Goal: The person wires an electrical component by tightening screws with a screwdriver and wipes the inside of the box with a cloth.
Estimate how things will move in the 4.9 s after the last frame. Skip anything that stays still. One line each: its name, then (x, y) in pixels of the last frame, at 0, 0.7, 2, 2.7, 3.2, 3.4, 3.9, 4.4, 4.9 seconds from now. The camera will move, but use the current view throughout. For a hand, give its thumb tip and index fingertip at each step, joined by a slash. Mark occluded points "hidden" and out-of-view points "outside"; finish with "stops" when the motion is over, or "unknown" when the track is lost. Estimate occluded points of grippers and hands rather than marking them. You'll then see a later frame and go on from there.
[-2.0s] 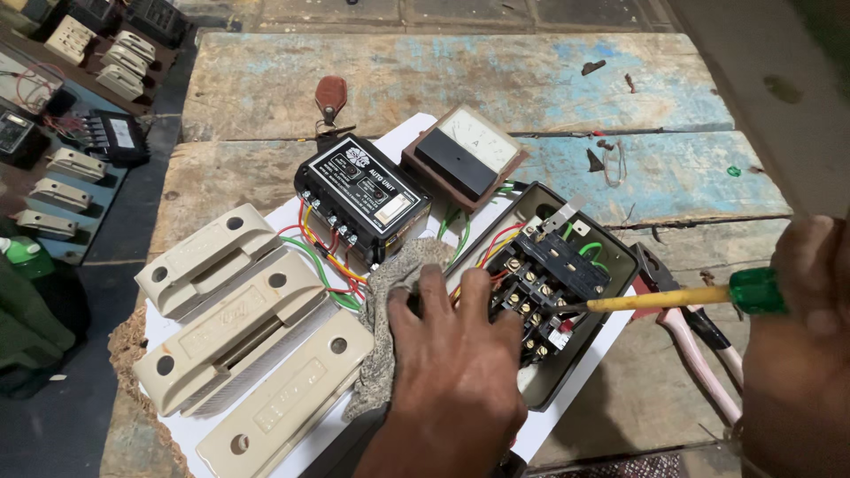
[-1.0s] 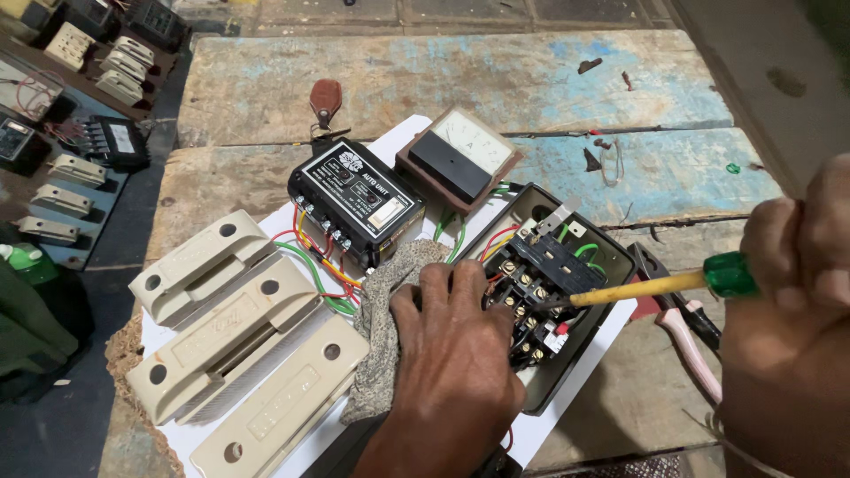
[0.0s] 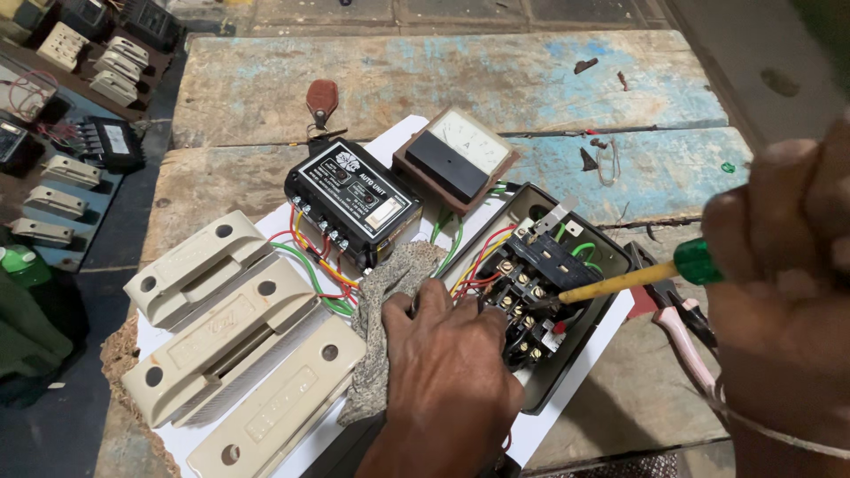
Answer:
screwdriver with green handle and yellow shaft: (685, 264) (675, 260) (673, 257) (671, 249) (661, 235) (655, 249) (685, 256) (650, 240) (652, 253)
left hand: (504, 373)/(493, 342) (496, 370)/(493, 355) (502, 390)/(479, 385) (500, 373)/(492, 348) (492, 371)/(487, 351) (494, 374)/(487, 353) (497, 372)/(489, 347) (497, 375)/(482, 357) (497, 373)/(483, 358)
right hand: outside/(849, 259) (826, 170)/(842, 255) outside/(768, 255) outside/(740, 200) (656, 200)/(716, 97) (664, 230)/(702, 111) (665, 219)/(760, 123) (637, 208)/(697, 112) (666, 245)/(686, 127)

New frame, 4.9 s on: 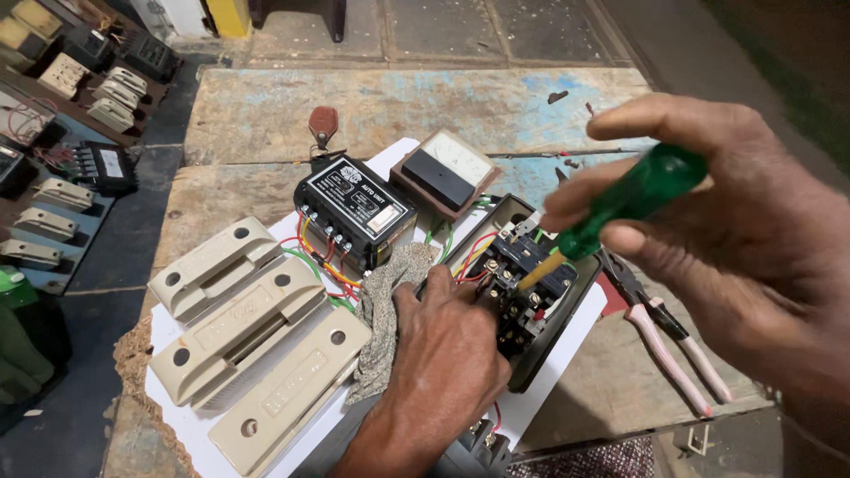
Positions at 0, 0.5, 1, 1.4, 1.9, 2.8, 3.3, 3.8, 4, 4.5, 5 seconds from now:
screwdriver with green handle and yellow shaft: (598, 223) (611, 214) (586, 236) (550, 250) (557, 249) (570, 245) (791, 316) (755, 366) (745, 380) (689, 290) (649, 268)
left hand: (484, 357)/(471, 345) (485, 357)/(477, 339) (490, 361)/(475, 344) (491, 369)/(479, 341) (479, 356)/(473, 349) (470, 349)/(472, 334) (485, 360)/(470, 347) (460, 321)/(453, 289) (463, 334)/(466, 301) (472, 337)/(469, 321) (471, 338)/(467, 320)
right hand: (607, 216)/(616, 129) (608, 199)/(639, 107) (683, 146)/(647, 203) (680, 101)/(634, 215) (671, 95)/(674, 188) (703, 95)/(667, 193) outside outside outside/(849, 394) (840, 244)/(814, 315) (822, 198)/(774, 249)

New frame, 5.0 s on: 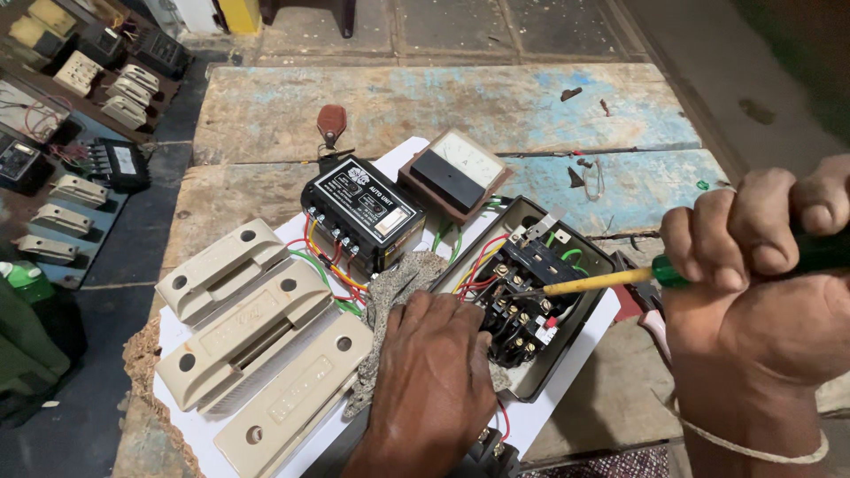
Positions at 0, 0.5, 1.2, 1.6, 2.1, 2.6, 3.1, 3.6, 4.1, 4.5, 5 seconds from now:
screwdriver with green handle and yellow shaft: (667, 271) (635, 240) (633, 231) (629, 244) (624, 241) (621, 238) (639, 259) (817, 303) (634, 326) (622, 314) (592, 275)
left hand: (481, 340)/(477, 322) (475, 343)/(474, 324) (474, 347)/(473, 332) (474, 348)/(473, 326) (473, 351)/(471, 330) (475, 353)/(472, 327) (479, 324)/(479, 302) (475, 322)/(485, 296) (492, 338)/(499, 305) (487, 340)/(500, 308) (486, 325)/(494, 306)
right hand: outside/(802, 253) (802, 145)/(739, 215) (636, 178)/(688, 195) (636, 249)/(654, 209) (636, 255)/(643, 193) (632, 266)/(654, 192) (672, 254)/(678, 222) (806, 241)/(790, 211) (589, 340)/(573, 298) (525, 329)/(525, 306) (539, 272)/(558, 287)

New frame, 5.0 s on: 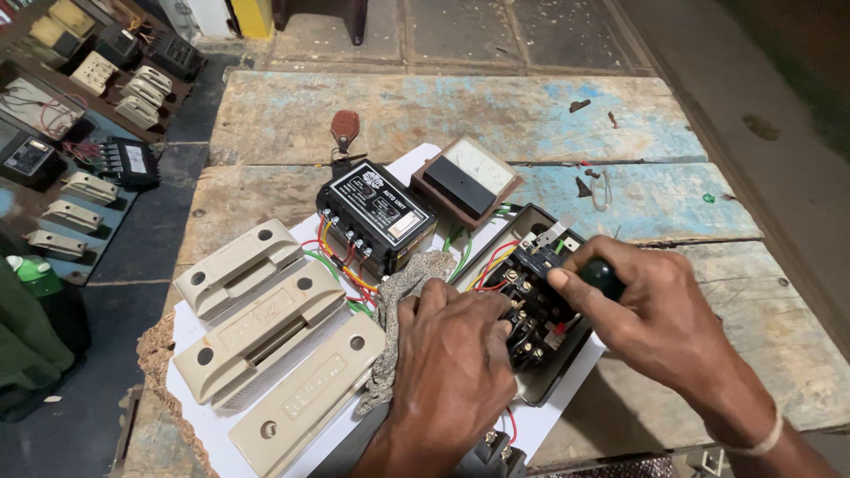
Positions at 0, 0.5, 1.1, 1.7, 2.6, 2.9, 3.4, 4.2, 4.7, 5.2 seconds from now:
screwdriver with green handle and yellow shaft: (604, 283) (609, 326) (604, 371) (583, 367) (623, 331) (633, 297) (661, 313) (679, 355) (679, 366) (685, 373)
left hand: (499, 330)/(506, 311) (496, 324)/(498, 297) (469, 326)/(486, 280) (488, 343)/(500, 312) (485, 359)/(497, 329) (470, 367)/(495, 333) (478, 371)/(501, 322) (493, 357)/(493, 334) (496, 364)/(494, 337) (482, 350)/(499, 325)
right hand: (552, 279)/(570, 294) (550, 325)/(542, 298) (505, 343)/(512, 321) (517, 335)/(520, 307) (536, 338)/(525, 313) (521, 332)/(523, 323) (597, 301)/(594, 276) (617, 341)/(613, 320) (617, 351)/(614, 328) (626, 356)/(618, 338)

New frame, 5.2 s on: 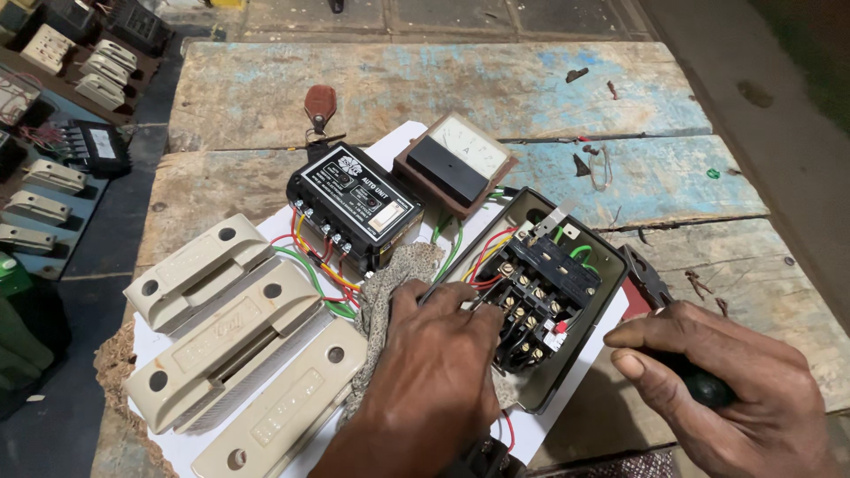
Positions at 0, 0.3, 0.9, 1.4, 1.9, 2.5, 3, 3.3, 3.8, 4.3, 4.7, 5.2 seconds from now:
screwdriver with green handle and yellow shaft: (693, 378) (699, 378) (747, 375) (774, 360) (789, 302) (699, 276) (690, 288) (681, 279) (656, 244) (651, 241) (639, 243) (632, 253)
left hand: (469, 356)/(489, 327) (458, 350)/(481, 334) (470, 357)/(483, 327) (488, 355)/(482, 330) (465, 347)/(485, 333) (473, 336)/(492, 311) (467, 341)/(490, 311) (469, 340)/(490, 312) (465, 343)/(486, 311) (473, 351)/(484, 339) (472, 352)/(482, 339) (483, 366)/(486, 334)
right hand: (628, 360)/(619, 339) (633, 361)/(626, 339) (672, 349)/(666, 328) (733, 348)/(721, 329) outside/(842, 313) (833, 214)/(835, 292) (825, 283)/(818, 325) (845, 235)/(816, 294) (748, 169)/(700, 181) (704, 232)/(724, 187) (674, 230)/(704, 181) (669, 270)/(678, 268)

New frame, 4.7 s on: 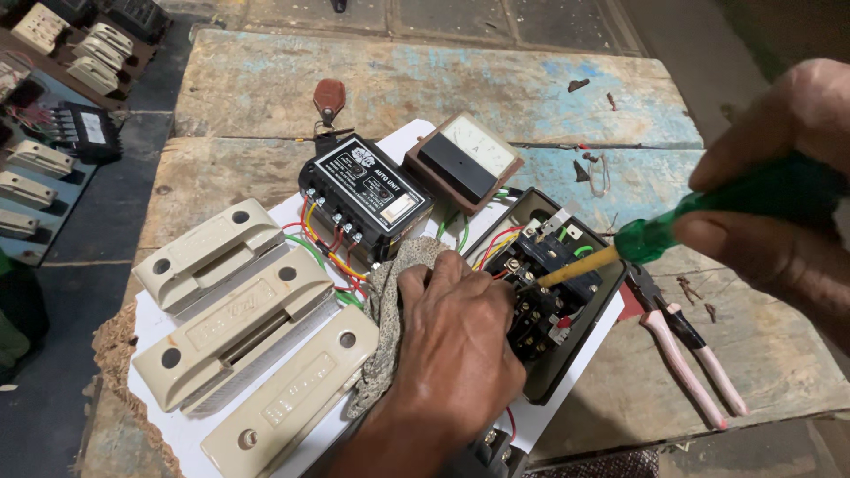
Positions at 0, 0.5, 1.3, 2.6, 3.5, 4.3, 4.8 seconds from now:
screwdriver with green handle and yellow shaft: (653, 238) (642, 250) (664, 205) (661, 228) (605, 242) (651, 225) (626, 207)
left hand: (485, 340)/(495, 327) (495, 354)/(499, 323) (485, 323)/(497, 324) (492, 324)/(505, 307) (495, 327)/(500, 315) (489, 318)/(493, 313) (492, 313)/(496, 298)
right hand: (688, 224)/(718, 180) (678, 266)/(685, 265) (689, 180)/(706, 101) (686, 223)/(722, 113) (772, 73)/(728, 196) outside/(765, 165) outside/(782, 142)

